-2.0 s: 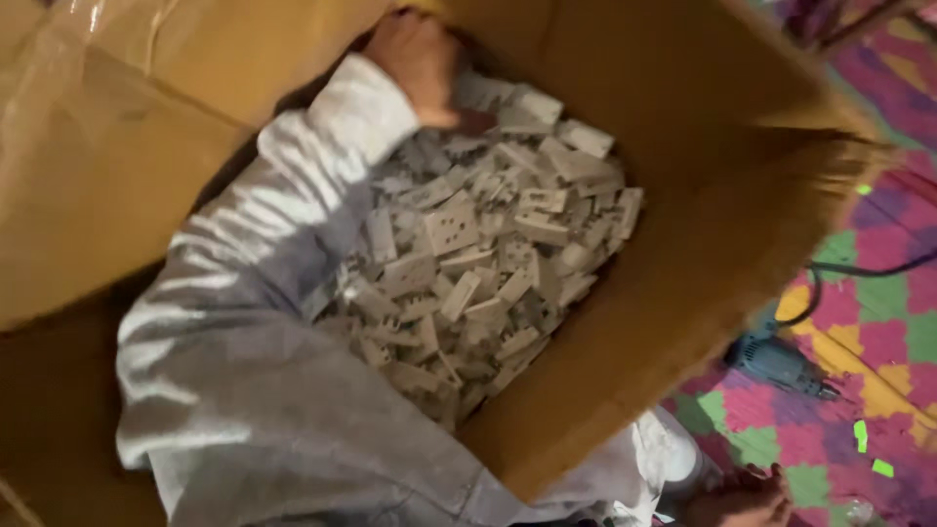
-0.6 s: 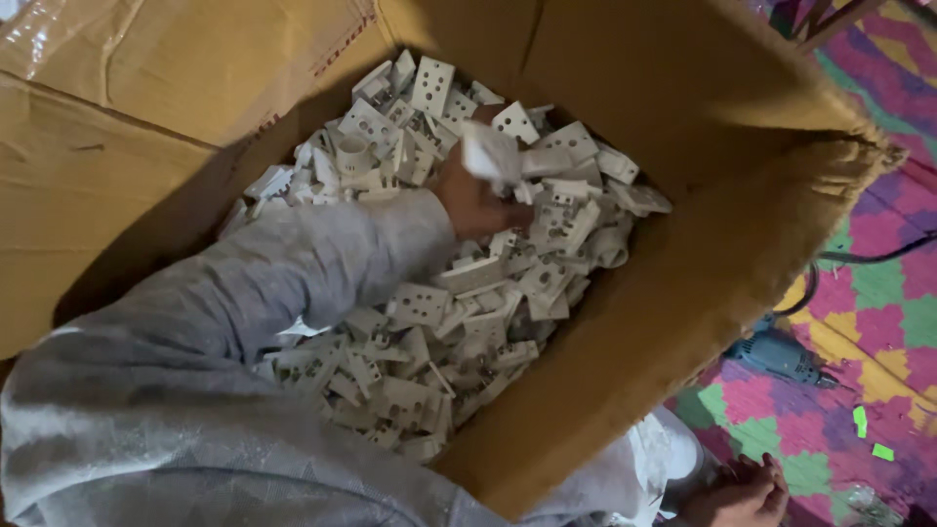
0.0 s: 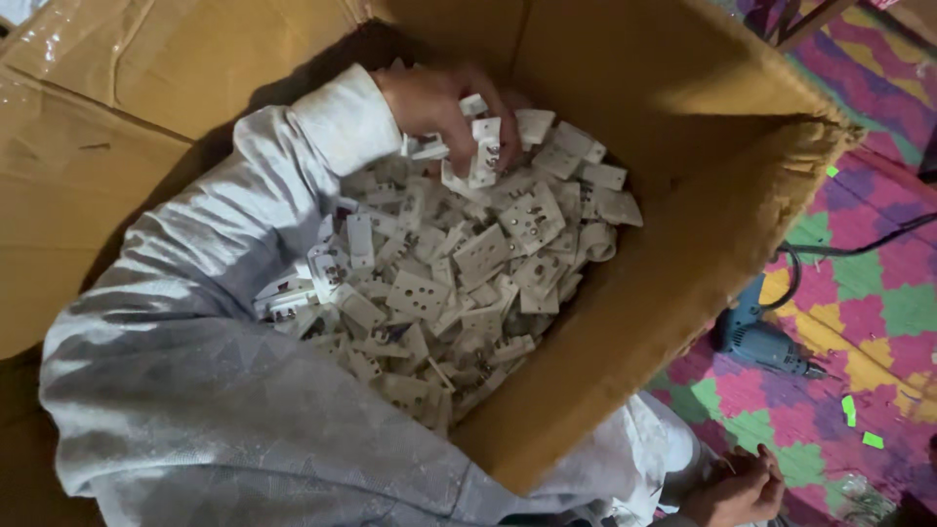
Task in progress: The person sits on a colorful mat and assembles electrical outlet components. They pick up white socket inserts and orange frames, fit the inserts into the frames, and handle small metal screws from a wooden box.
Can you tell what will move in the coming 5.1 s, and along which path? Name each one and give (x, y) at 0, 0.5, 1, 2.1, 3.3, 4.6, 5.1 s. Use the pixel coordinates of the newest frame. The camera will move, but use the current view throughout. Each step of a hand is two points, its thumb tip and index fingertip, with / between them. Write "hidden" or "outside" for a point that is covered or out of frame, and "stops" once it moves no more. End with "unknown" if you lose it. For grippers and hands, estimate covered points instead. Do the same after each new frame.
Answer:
handful of white socket inserts: (463, 142) (451, 61) hidden outside stops
left hand: (456, 180)/(492, 167) (488, 179)/(565, 186) outside outside (724, 462)/(732, 460) (678, 499)/(686, 495) (645, 507)/(647, 490)
right hand: (769, 465)/(763, 451) (763, 460)/(751, 459) outside outside outside outside outside

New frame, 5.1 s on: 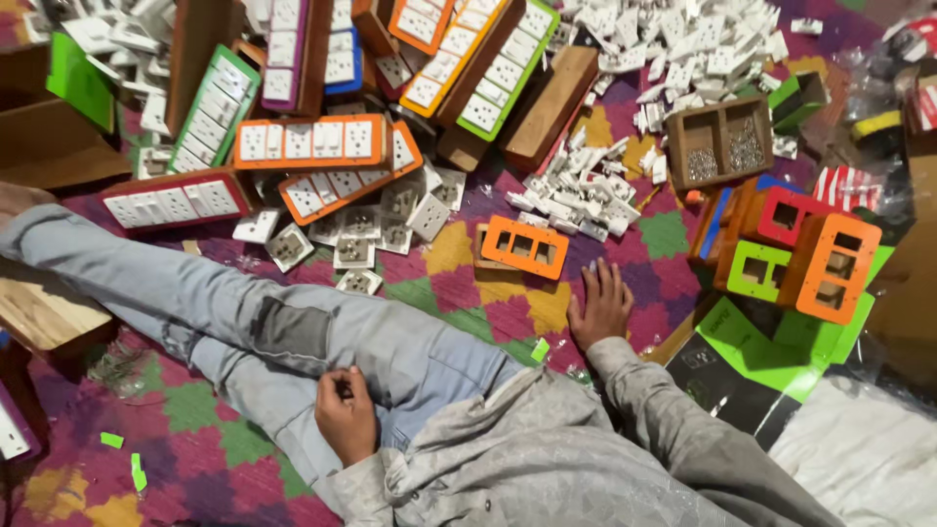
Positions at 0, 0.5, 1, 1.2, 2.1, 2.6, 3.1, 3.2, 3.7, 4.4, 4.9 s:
right hand: (571, 295)/(585, 264) (570, 289)/(585, 258) (571, 290)/(587, 258) (570, 288)/(586, 258) (569, 286)/(586, 256) (570, 285)/(587, 257) (570, 287)/(587, 257) (570, 287)/(587, 258) (571, 289)/(587, 260) (649, 200)/(672, 188) (662, 139)/(694, 126)

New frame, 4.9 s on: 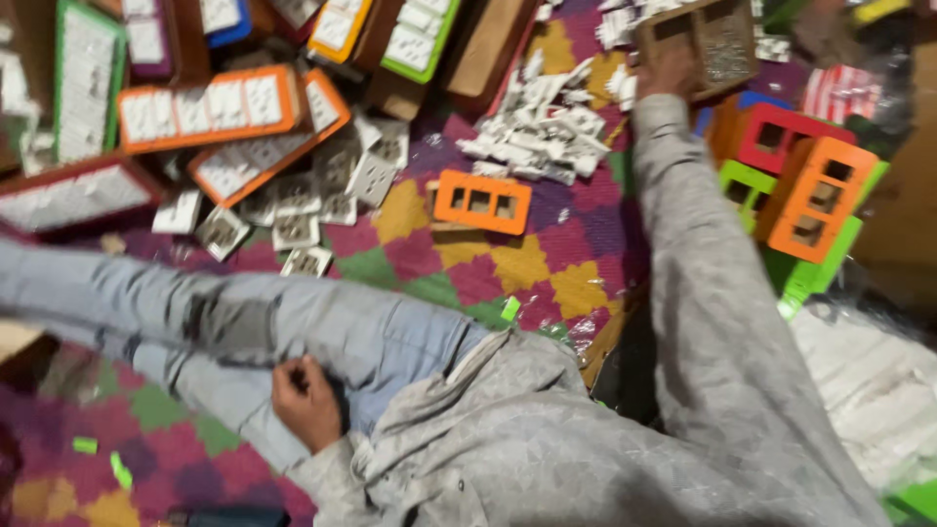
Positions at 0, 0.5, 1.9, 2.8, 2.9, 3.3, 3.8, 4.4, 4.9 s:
orange three-slot frame: (482, 202) (482, 202) (482, 202) (482, 202) (482, 202) (482, 202) (482, 202) (530, 188) (538, 190)
two-compartment wooden screw tray: (698, 47) (599, 51) (344, 243) (372, 255) (379, 250) (400, 230) (434, 197) (426, 209) (426, 209)
thin metal wire piece: hidden hidden (291, 408) (295, 404) (292, 399) (282, 379) hidden hidden hidden
left hand: (308, 357)/(305, 366) (318, 353)/(318, 366) (315, 402)/(332, 421) (319, 401)/(333, 419) (317, 397)/(330, 416) (310, 378)/(327, 395) (320, 356)/(322, 367) (310, 344)/(311, 356) (312, 347)/(312, 358)
right hand: (628, 48)/(665, 28) (557, 96)/(576, 86) (339, 304)/(352, 287) (335, 287)/(351, 266) (342, 283)/(356, 266) (359, 269)/(370, 255) (375, 224)/(387, 214) (525, 222)/(538, 189) (560, 195)/(566, 169)

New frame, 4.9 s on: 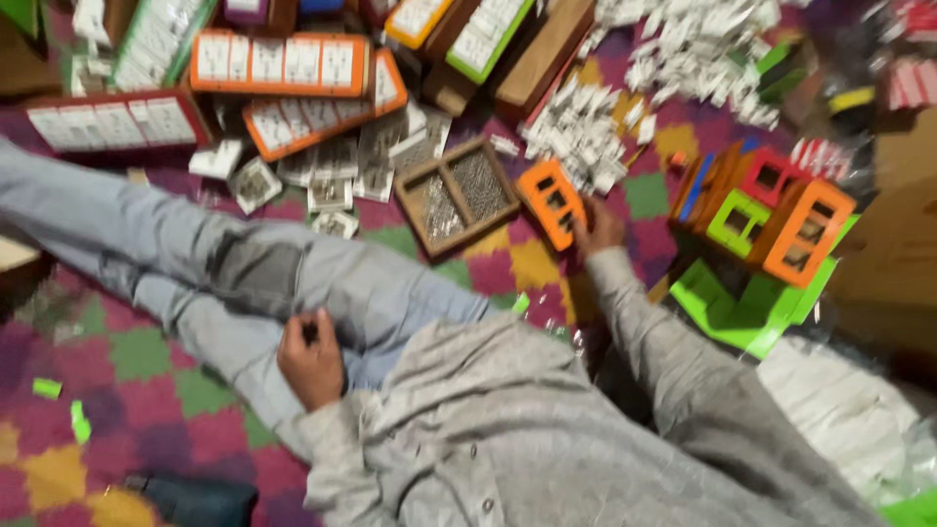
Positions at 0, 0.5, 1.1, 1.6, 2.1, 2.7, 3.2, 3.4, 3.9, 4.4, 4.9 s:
orange three-slot frame: (553, 203) (567, 193) (488, 195) (404, 285) (406, 275) (429, 253) (435, 259) (432, 259) (411, 276) (412, 275) (398, 283)
white socket insert: hidden hidden hidden hidden hidden (537, 161) (454, 233) (427, 259) (612, 147) (603, 145) (593, 144)
left hand: (323, 311)/(318, 324) (321, 316)/(317, 333) (323, 313)/(324, 315) (362, 280)/(382, 265) (362, 287)/(371, 264) (360, 283)/(386, 260) (366, 281)/(386, 254) (366, 284)/(385, 257) (354, 289)/(373, 263) (356, 290)/(372, 263) (362, 303)/(366, 265)
right hand: (572, 212)/(581, 188) (588, 209)/(594, 192) (522, 202)/(529, 192) (436, 231)/(420, 221) (613, 168)/(625, 159) (562, 149)/(563, 140) (490, 225)/(483, 199) (468, 244)/(458, 220) (618, 146)/(626, 124) (517, 222)/(515, 216) (475, 282)/(472, 274)

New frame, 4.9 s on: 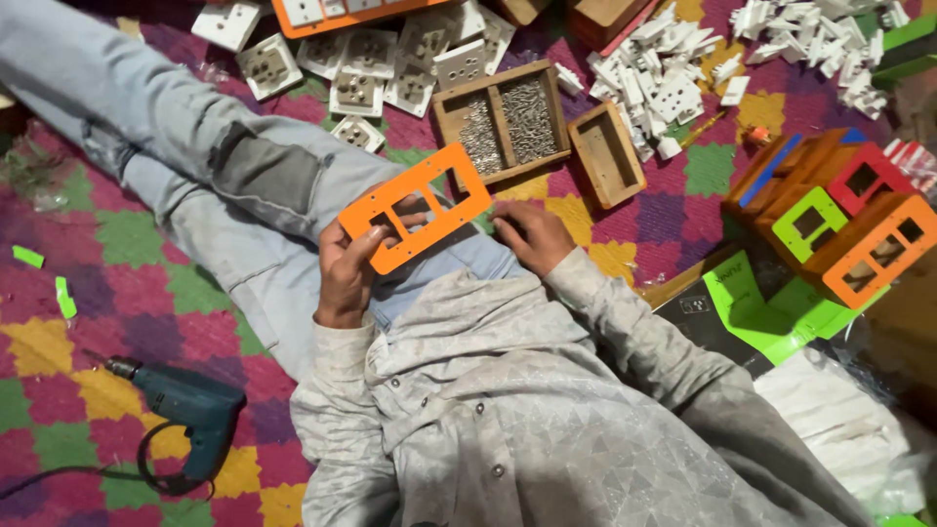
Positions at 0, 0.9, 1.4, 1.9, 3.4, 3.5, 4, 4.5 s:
orange three-slot frame: (414, 208) (384, 168) (380, 172) (386, 173) (390, 185) (391, 186) (397, 200) (592, 140)
left hand: (378, 230)/(387, 187) (373, 227)/(345, 157) (372, 233)/(343, 155) (379, 233)/(353, 158) (369, 245)/(351, 165) (371, 246)/(353, 164) (373, 254)/(363, 174) (332, 216)/(375, 185)
right hand: (498, 225)/(497, 215) (406, 259)/(387, 205) (407, 249)/(388, 196) (412, 250)/(387, 206) (407, 260)/(385, 224) (407, 260)/(385, 224) (408, 260)/(387, 226) (555, 174)/(585, 161)

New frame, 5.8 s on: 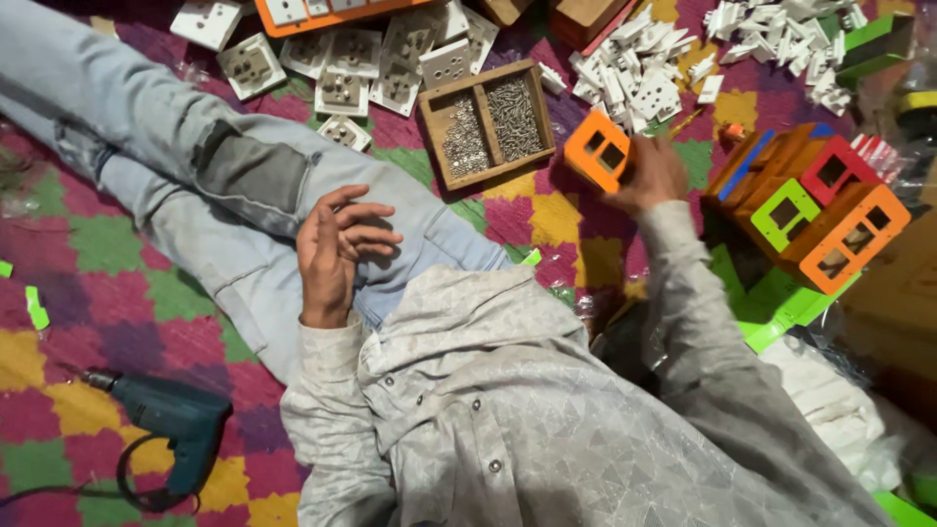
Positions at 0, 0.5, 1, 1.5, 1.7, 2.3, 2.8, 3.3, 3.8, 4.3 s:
orange three-slot frame: (600, 152) (587, 186) (581, 174) (590, 171) (516, 190) (470, 163) (465, 155) (438, 157) (429, 149) (421, 139)
small empty wooden box: (597, 165) (596, 199) (586, 187) (598, 183) (607, 174) stops
white socket insert: (657, 97) (657, 97) (657, 97) (657, 97) (657, 97) (657, 92) (466, 175) (429, 176) (414, 171) (395, 166)
left hand: (319, 206)/(360, 190) (318, 207)/(358, 192) (319, 206)/(360, 191) (345, 204)/(373, 184) (439, 212)/(435, 168) (410, 162)/(441, 150) (401, 164)/(433, 145) (414, 174)/(419, 145) (401, 169)/(409, 145) (406, 169)/(385, 140)
right hand: (607, 191)/(627, 143) (606, 177)/(561, 180) (575, 220)/(613, 171) (601, 208)/(618, 147) (552, 217)/(555, 144) (641, 95)/(686, 66) (486, 177)/(490, 142) (435, 175)/(457, 161) (418, 204)/(438, 163) (489, 177)/(494, 163)

